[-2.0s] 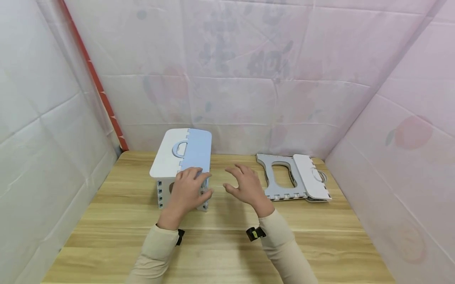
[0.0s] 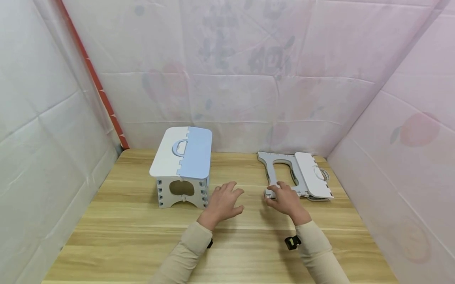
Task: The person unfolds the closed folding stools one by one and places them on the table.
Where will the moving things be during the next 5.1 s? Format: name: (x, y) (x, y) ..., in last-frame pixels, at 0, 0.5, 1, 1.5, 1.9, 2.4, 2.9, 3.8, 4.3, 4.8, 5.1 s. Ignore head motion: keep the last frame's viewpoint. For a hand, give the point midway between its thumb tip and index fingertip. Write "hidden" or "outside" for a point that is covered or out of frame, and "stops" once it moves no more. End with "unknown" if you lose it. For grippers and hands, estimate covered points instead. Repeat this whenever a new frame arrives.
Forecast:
left hand: (250, 200) (251, 200) (257, 202) (258, 201) (260, 203) (261, 199) (265, 197) (265, 196) (268, 198) (271, 197) (272, 195)
right hand: (275, 195) (286, 192) (295, 192) (305, 191) (311, 192) (320, 191) (328, 190) (335, 197) stops

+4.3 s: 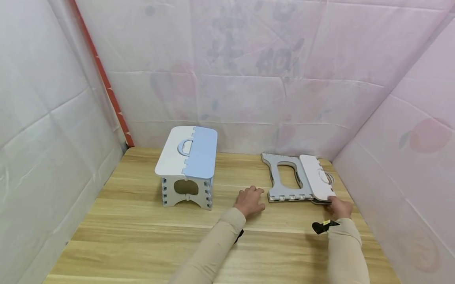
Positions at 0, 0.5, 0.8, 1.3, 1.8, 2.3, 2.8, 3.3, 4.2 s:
left hand: (271, 200) (275, 199) (277, 197) (279, 198) (277, 199) (276, 205) (272, 205) (276, 208) (276, 210)
right hand: (341, 202) (342, 201) (342, 201) (343, 201) (345, 200) (347, 198) (349, 199) (349, 198) (351, 195)

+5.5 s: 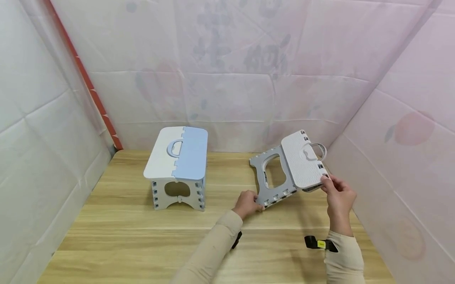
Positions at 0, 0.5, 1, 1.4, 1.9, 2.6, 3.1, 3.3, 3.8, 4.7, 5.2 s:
grey and white folding stool: (290, 169) (287, 167) (286, 166) (282, 165) (279, 165) (276, 163) (274, 163) (272, 163) stops
left hand: (269, 209) (271, 210) (270, 211) (269, 210) (268, 209) (269, 208) (268, 210) (268, 211) (268, 211) (268, 212) (266, 200)
right hand: (336, 178) (329, 174) (325, 173) (320, 171) (314, 171) (308, 172) (303, 175) (298, 177) (292, 178) stops

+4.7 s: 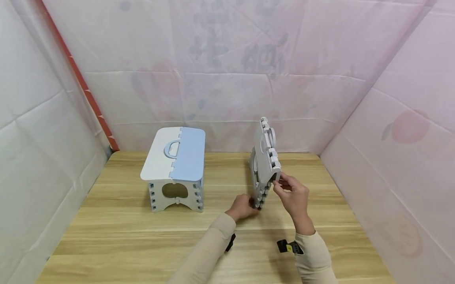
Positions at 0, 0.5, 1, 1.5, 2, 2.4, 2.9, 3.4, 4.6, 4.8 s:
left hand: (265, 211) (263, 200) (271, 191) (271, 193) stops
right hand: (287, 179) (289, 179) (289, 179) (287, 180) (287, 181) (285, 185) (282, 187) (276, 187) (281, 190) (281, 189)

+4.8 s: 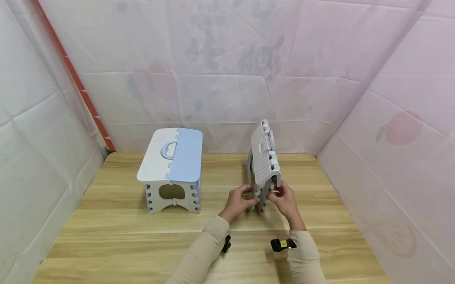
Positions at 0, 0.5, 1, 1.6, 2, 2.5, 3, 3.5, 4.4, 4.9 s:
left hand: (265, 195) (262, 194) (261, 194) (259, 194) (257, 195) (254, 194) (250, 194) (247, 193) stops

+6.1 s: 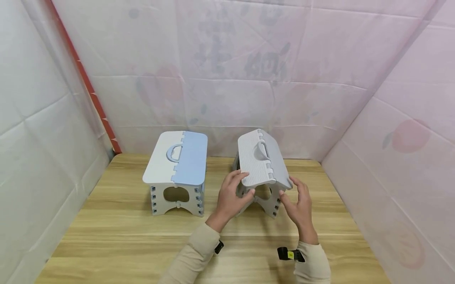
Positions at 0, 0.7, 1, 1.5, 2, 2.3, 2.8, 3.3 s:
left hand: (258, 184) (268, 185) stops
right hand: (294, 187) (283, 178) (284, 178) (282, 178) (281, 180) stops

